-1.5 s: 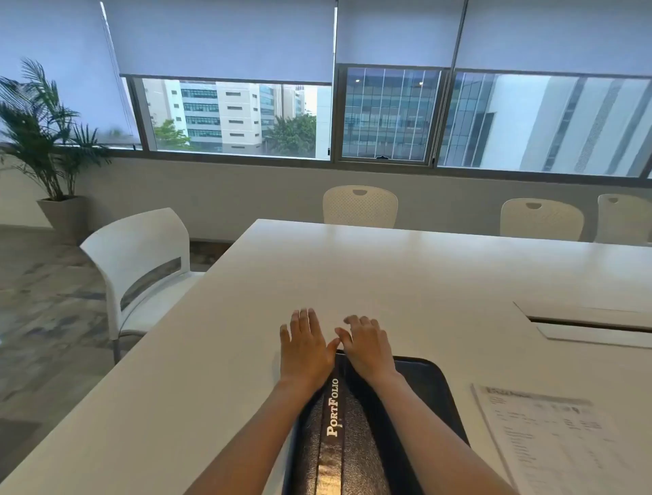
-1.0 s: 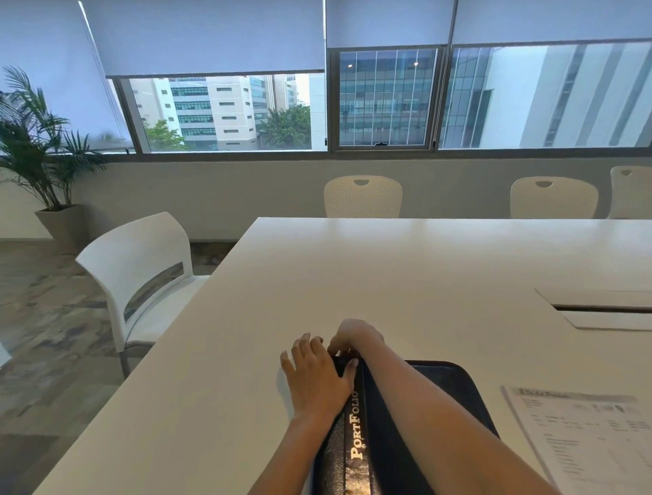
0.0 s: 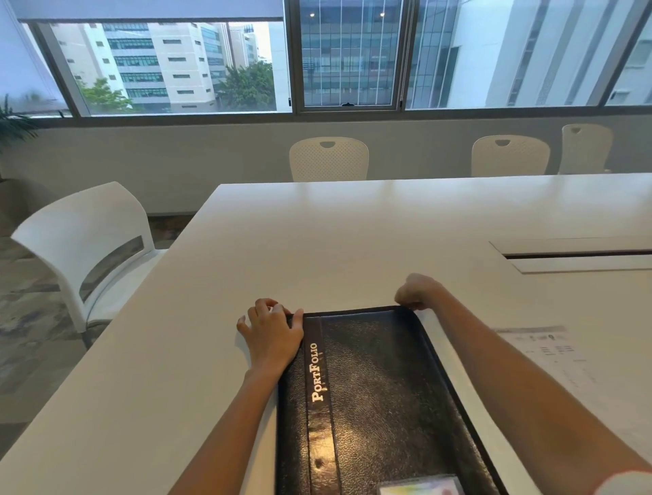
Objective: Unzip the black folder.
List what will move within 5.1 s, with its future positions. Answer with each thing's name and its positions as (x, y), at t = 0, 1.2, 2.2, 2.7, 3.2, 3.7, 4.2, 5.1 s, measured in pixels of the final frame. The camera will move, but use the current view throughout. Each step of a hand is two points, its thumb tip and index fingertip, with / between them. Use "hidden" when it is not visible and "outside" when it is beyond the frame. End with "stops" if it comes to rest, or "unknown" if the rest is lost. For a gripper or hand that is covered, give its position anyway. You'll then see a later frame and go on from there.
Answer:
black zippered portfolio folder: (369, 408) (379, 423) (359, 413) (369, 411) (367, 408) (361, 385) (354, 381) (359, 385)
left hand: (298, 310)/(286, 317) (352, 311)/(339, 312) (496, 452)/(489, 439) (503, 462)/(493, 453) (495, 454)/(485, 451) (481, 462)/(482, 452) outside outside
right hand: (405, 303)/(408, 306) (451, 376)/(447, 372) outside/(511, 493) outside outside outside outside/(463, 469) outside/(474, 484)

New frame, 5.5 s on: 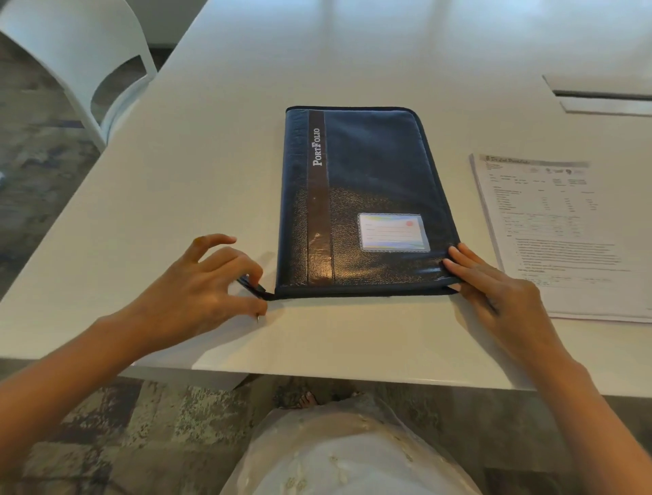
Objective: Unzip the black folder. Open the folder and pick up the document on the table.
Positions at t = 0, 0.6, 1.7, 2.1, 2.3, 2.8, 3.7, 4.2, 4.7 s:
black zippered portfolio folder: (362, 192) (366, 193) (340, 199) (272, 199) stops
left hand: (242, 319)/(265, 306) (345, 301)/(339, 255) (274, 222)/(267, 189) (151, 223)/(149, 208) (136, 238)/(56, 230) (162, 270)/(147, 230) (281, 227)/(273, 183) (497, 258)/(483, 215) (499, 270)/(498, 229)
right hand: (460, 292)/(448, 260) (472, 263)/(472, 238) (370, 225)/(367, 206) (367, 243)/(374, 215) (367, 242)/(373, 213) (371, 239)/(375, 209) (393, 233)/(397, 209) (587, 236)/(636, 238) (606, 224)/(645, 253)

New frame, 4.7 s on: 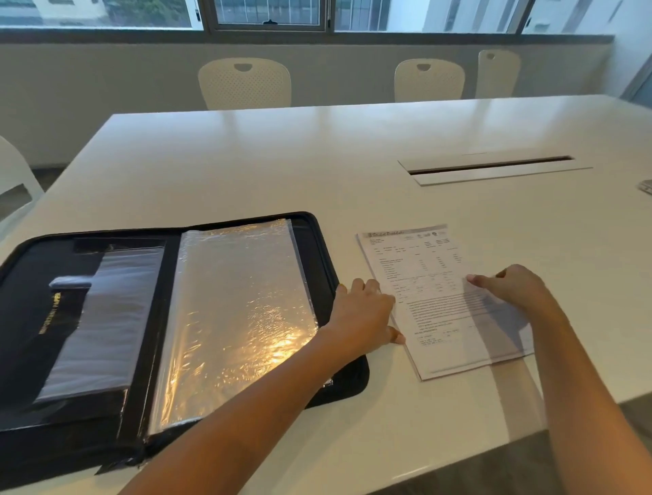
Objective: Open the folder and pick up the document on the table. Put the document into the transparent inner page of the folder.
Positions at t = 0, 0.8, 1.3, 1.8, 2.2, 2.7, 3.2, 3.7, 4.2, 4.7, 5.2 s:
black zippered portfolio folder: (163, 327) (163, 327) (163, 327) (163, 327) (163, 327) (163, 327) (163, 327) (164, 326) (162, 317) (199, 294) (198, 289)
printed paper document: (440, 296) (473, 233) (478, 255) (444, 218) (424, 209) (412, 202) (427, 215) (429, 220) (420, 222) (416, 227) (419, 234)
left hand: (402, 337)/(392, 297) (399, 233)/(391, 229) (387, 236)/(395, 223) (379, 224)/(384, 212) (362, 229)/(366, 216) (370, 235)/(369, 222) (373, 233)/(370, 227) (346, 260)/(313, 237) (350, 313)/(343, 280) (304, 429)/(335, 394) (347, 307)/(307, 310)
right hand: (469, 274)/(502, 293) (505, 254)/(503, 233) unknown

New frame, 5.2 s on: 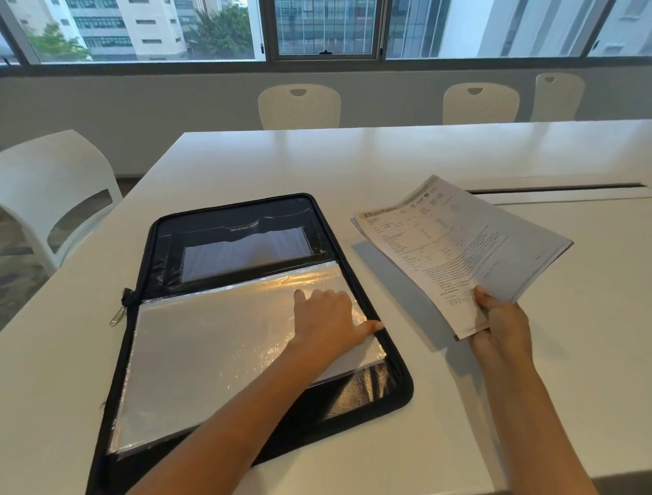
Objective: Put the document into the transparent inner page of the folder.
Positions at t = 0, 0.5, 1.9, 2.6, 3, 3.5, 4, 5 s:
printed paper document: (458, 250) (465, 261) (444, 265) (451, 309) (439, 292) (421, 278) (421, 282) (341, 313)
left hand: (380, 317)/(340, 317) (341, 305)/(341, 310) (347, 296)/(342, 305) (341, 280)/(329, 281) (327, 263)/(324, 272) (324, 242)/(321, 253) (378, 335)/(350, 302) (379, 351)/(369, 319)
right hand: (475, 289)/(481, 281) (482, 300)/(485, 290) (495, 280)/(486, 276) (512, 337)/(500, 332) (499, 311)/(484, 306) (479, 285)/(462, 280) (475, 280)/(461, 279) (391, 296)/(388, 293)

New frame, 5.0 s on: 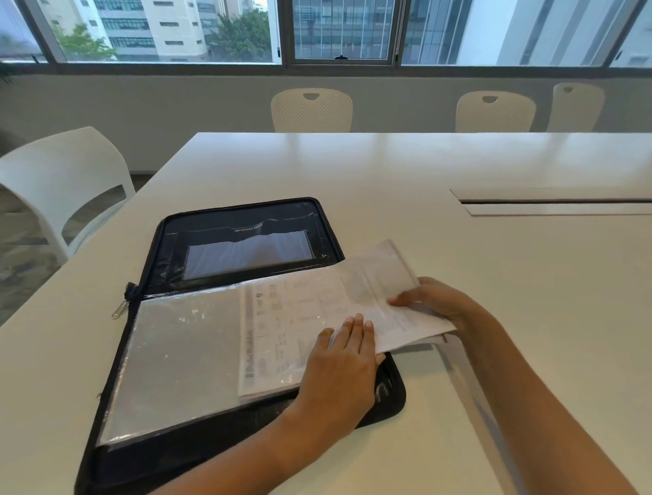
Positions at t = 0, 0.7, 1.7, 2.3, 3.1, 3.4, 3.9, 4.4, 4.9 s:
black zippered portfolio folder: (244, 289) (244, 289) (244, 289) (244, 289) (233, 283) (226, 287) (232, 287) (241, 296) (241, 300)
printed paper document: (336, 318) (291, 331) (234, 346) (231, 346) (251, 334) (269, 316) (277, 314) (299, 295) (303, 298)
left hand: (373, 359)/(364, 326) (375, 351)/(369, 321) (377, 363)/(366, 329) (354, 370)/(361, 363) (298, 354)/(301, 309) (329, 351)/(326, 302) (344, 340)/(333, 296) (343, 334)/(339, 298) (155, 269)/(126, 269)
right hand: (389, 304)/(386, 300) (386, 295)/(381, 292) (334, 310)/(338, 293) (356, 361)/(361, 332) (400, 327)/(401, 326) (391, 260)/(405, 263) (377, 299)/(394, 279) (378, 262)/(382, 249) (332, 276)/(341, 258)

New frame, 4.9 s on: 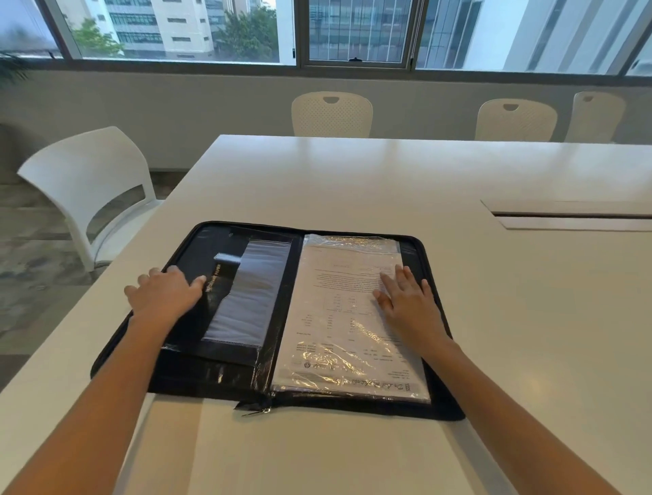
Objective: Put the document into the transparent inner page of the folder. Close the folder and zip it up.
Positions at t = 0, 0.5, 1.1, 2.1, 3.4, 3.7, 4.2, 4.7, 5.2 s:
black zippered portfolio folder: (285, 311) (286, 312) (313, 312) (375, 312) (363, 313) (364, 312) (364, 313) (370, 314) (370, 316)
left hand: (200, 278)/(170, 277) (159, 258)/(142, 266) (267, 173)/(291, 194) (443, 361)/(430, 314) (266, 421)/(277, 408) (269, 417)/(282, 418) (269, 416)/(281, 415) (268, 413)/(277, 407) (263, 412)/(271, 408)
right hand: (378, 291)/(385, 271) (369, 295)/(375, 275) (381, 277)/(386, 268) (444, 313)/(448, 309) (264, 427)/(288, 434) (270, 435)/(286, 435) (277, 432)/(286, 432) (319, 422)/(325, 432) (473, 423)/(473, 423)

